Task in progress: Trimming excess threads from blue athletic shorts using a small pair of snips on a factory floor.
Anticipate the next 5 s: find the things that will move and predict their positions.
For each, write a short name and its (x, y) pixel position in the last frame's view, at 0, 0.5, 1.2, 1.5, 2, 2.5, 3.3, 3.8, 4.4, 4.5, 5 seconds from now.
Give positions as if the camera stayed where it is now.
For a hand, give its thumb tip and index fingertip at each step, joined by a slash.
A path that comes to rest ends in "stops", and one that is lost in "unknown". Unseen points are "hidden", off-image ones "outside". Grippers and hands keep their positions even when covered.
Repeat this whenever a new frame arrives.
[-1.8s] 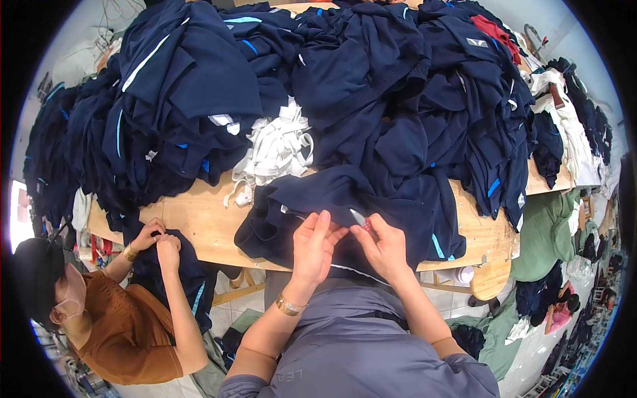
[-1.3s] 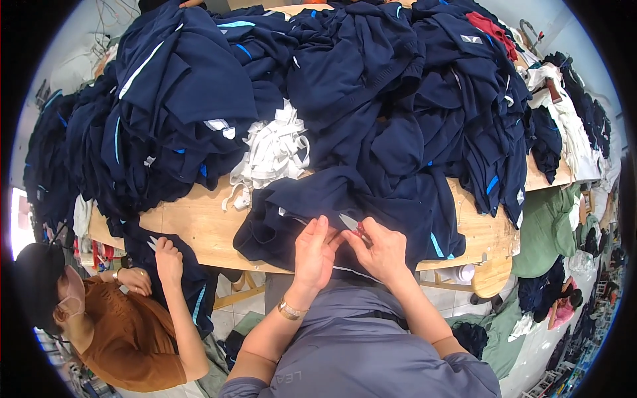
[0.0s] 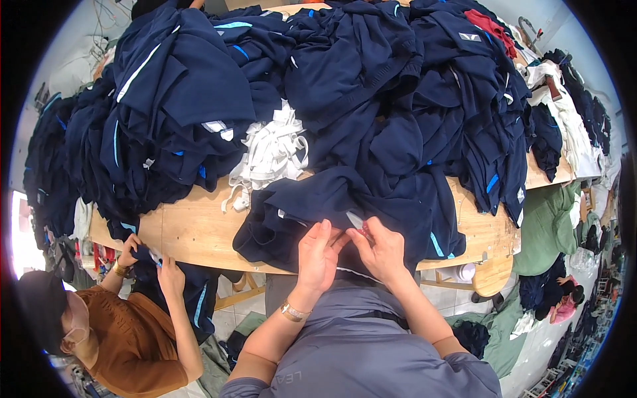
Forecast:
navy blue athletic shorts: (340, 211) (355, 220) (357, 226) (356, 229) (352, 233) stops
red-handled thread snips: (361, 225) (396, 212) (405, 199) (406, 203) (374, 229) (379, 225) (387, 224) (371, 229) (373, 230) stops
left hand: (324, 223)/(337, 226) (343, 226)/(339, 205) (323, 195)/(341, 201) (340, 205)/(344, 206) (341, 206)/(338, 203) (339, 201)/(339, 204) (318, 194)/(333, 193) (319, 195)/(337, 193) (320, 195)/(339, 193) (322, 195)/(340, 193) (330, 198)/(334, 189)
right hand: (349, 234)/(367, 235) (373, 215)/(385, 222) (379, 205)/(393, 212) (385, 208)/(394, 213) (365, 238)/(387, 235) (370, 235)/(389, 231) (372, 231)/(392, 228) (359, 235)/(382, 236) (364, 236)/(383, 235) stops

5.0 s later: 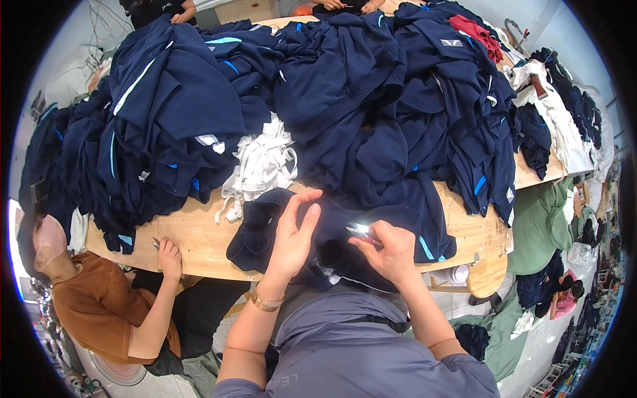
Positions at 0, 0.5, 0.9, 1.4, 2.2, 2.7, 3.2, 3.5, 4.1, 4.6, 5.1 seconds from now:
navy blue athletic shorts: (336, 239) (336, 241) (334, 241) (335, 241) (341, 238) (344, 237) (344, 231) (345, 233) (350, 228) (345, 221) (331, 219)
red-handled thread snips: (364, 233) (361, 234) (358, 234) (360, 234) (378, 209) (403, 201) (411, 187) (414, 191) (427, 196) (419, 204) (361, 224)
left hand: (317, 206)/(321, 197) (321, 208)/(320, 194) (324, 210)/(324, 196) (324, 210)/(325, 195) (328, 207)/(339, 199) (327, 209)/(328, 191) (292, 214)/(276, 196) (335, 262)/(319, 274) (317, 234)/(318, 232) (314, 234)/(323, 233) (308, 234)/(328, 227)
right hand: (350, 241)/(374, 239) (350, 242)/(375, 240) (350, 242)/(373, 240) (349, 244)/(374, 240) (356, 220)/(371, 219) (376, 206)/(391, 213) (387, 191)/(398, 200) (393, 192)/(405, 199) (403, 192)/(414, 202) (394, 198)/(405, 210) (333, 234)/(351, 224)

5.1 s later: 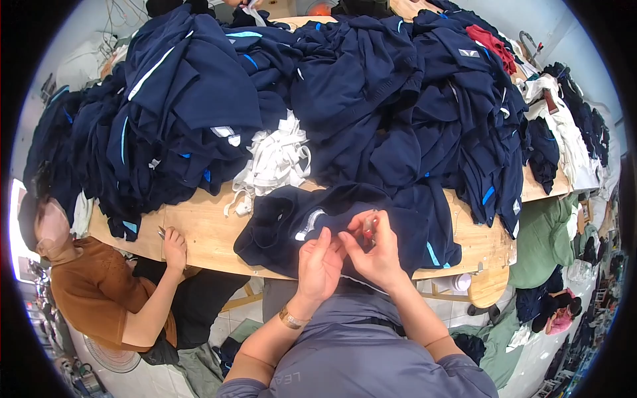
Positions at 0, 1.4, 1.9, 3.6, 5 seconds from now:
red-handled thread snips: (372, 226) (384, 224) (376, 223) (374, 216) (366, 213)
left hand: (319, 232)/(340, 226) (320, 226)/(340, 225) (321, 228)/(344, 223) (327, 228)/(340, 228) (337, 232)/(341, 235)
right hand: (344, 234)/(362, 225) (356, 231)/(372, 224) (353, 231)/(369, 226) (361, 228)/(377, 228) (353, 225)/(351, 224)

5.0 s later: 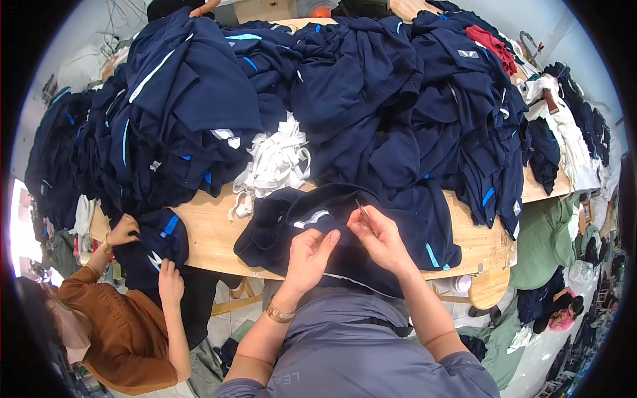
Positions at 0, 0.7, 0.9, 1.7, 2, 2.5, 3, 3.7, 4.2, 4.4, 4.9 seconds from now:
navy blue athletic shorts: (343, 229) (346, 230) (343, 236) (347, 230) (341, 233) (341, 218) (338, 229) (342, 227) (335, 234) (329, 236) (336, 236)
red-handled thread snips: (365, 215) (365, 227) (362, 235) (368, 215) (355, 223) (352, 231) (357, 225) (349, 274) (352, 222) (341, 218) (353, 214)
left hand: (337, 233)/(340, 237) (325, 229)/(335, 229) (326, 228)/(335, 226) (329, 229)/(336, 228) (318, 223)/(332, 221) (320, 222)/(334, 224) (321, 222)/(334, 222) (310, 224)/(306, 218) (299, 221)/(308, 222) (307, 227)/(313, 225) (319, 239)/(323, 226)
right hand: (352, 226)/(350, 225) (361, 233)/(369, 235) (354, 243)/(370, 241) (358, 228)/(366, 230) (350, 231)/(361, 228) (344, 244)/(360, 232) (348, 236)/(363, 228) (347, 277)/(343, 267) (339, 229)/(338, 219) (327, 224)/(326, 216) (338, 220)/(336, 214)

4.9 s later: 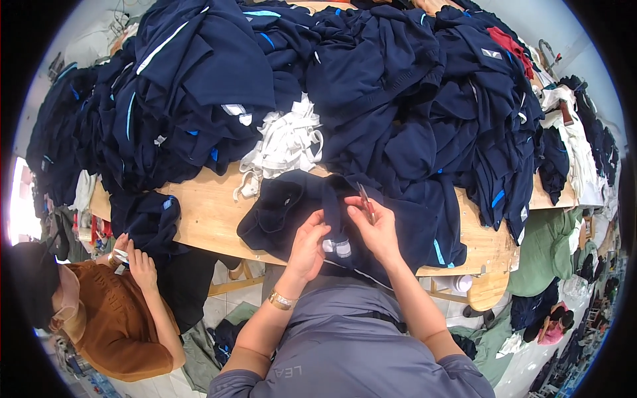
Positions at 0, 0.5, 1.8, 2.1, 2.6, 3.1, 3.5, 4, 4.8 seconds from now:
navy blue athletic shorts: (345, 224) (347, 224) (356, 223) (357, 223) (359, 224) (374, 223) (359, 221) (343, 223) (353, 223)
red-handled thread snips: (365, 203) (371, 197) (375, 218) (392, 198) (410, 185) (446, 179) (472, 183) (392, 202) (401, 243)
left hand: (328, 226)/(334, 213) (327, 221)/(339, 221) (342, 221)/(349, 218) (324, 209)/(330, 205) (292, 192)/(294, 187) (326, 206)/(328, 202) (379, 284)/(383, 270) (298, 196)/(301, 198) (271, 193)/(292, 184)
right hand: (349, 208)/(348, 202) (358, 197)/(355, 208) (368, 225)/(378, 231) (380, 201)/(393, 202) (388, 194)/(400, 196) (423, 177)/(436, 186) (458, 174)/(462, 180) (372, 206)/(382, 209) (373, 254)/(397, 246)

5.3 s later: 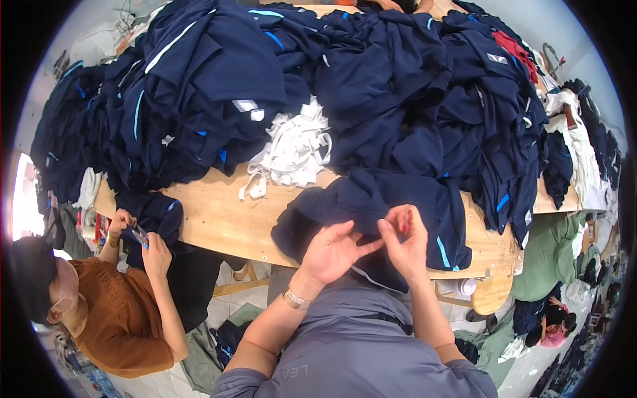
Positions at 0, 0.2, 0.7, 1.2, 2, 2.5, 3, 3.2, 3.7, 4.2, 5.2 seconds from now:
navy blue athletic shorts: (368, 214) (374, 209) (376, 214) (374, 202) (376, 205) stops
red-handled thread snips: (404, 225) (396, 222) (412, 229) (382, 218) (374, 221) (380, 219) (375, 224) (377, 223) (373, 227) (372, 231) (392, 238)
left hand: (341, 221)/(359, 212) (349, 221)/(364, 213) (347, 212)/(355, 216) (337, 206)/(355, 205) (340, 206)/(354, 209) (338, 203)/(355, 204) (339, 206)/(355, 207) (336, 205)/(354, 205) (336, 220)/(345, 220) (338, 222)/(343, 224) (328, 210)/(352, 204)
right hand: (380, 221)/(392, 222) (371, 222)/(386, 218) (381, 252)/(406, 244) (368, 226)/(392, 227) (365, 230)/(386, 230) (369, 228)/(390, 230) (366, 232)/(387, 232) (367, 233)/(388, 233) (362, 234)/(386, 236) (361, 238)/(386, 239) (361, 242)/(378, 234)

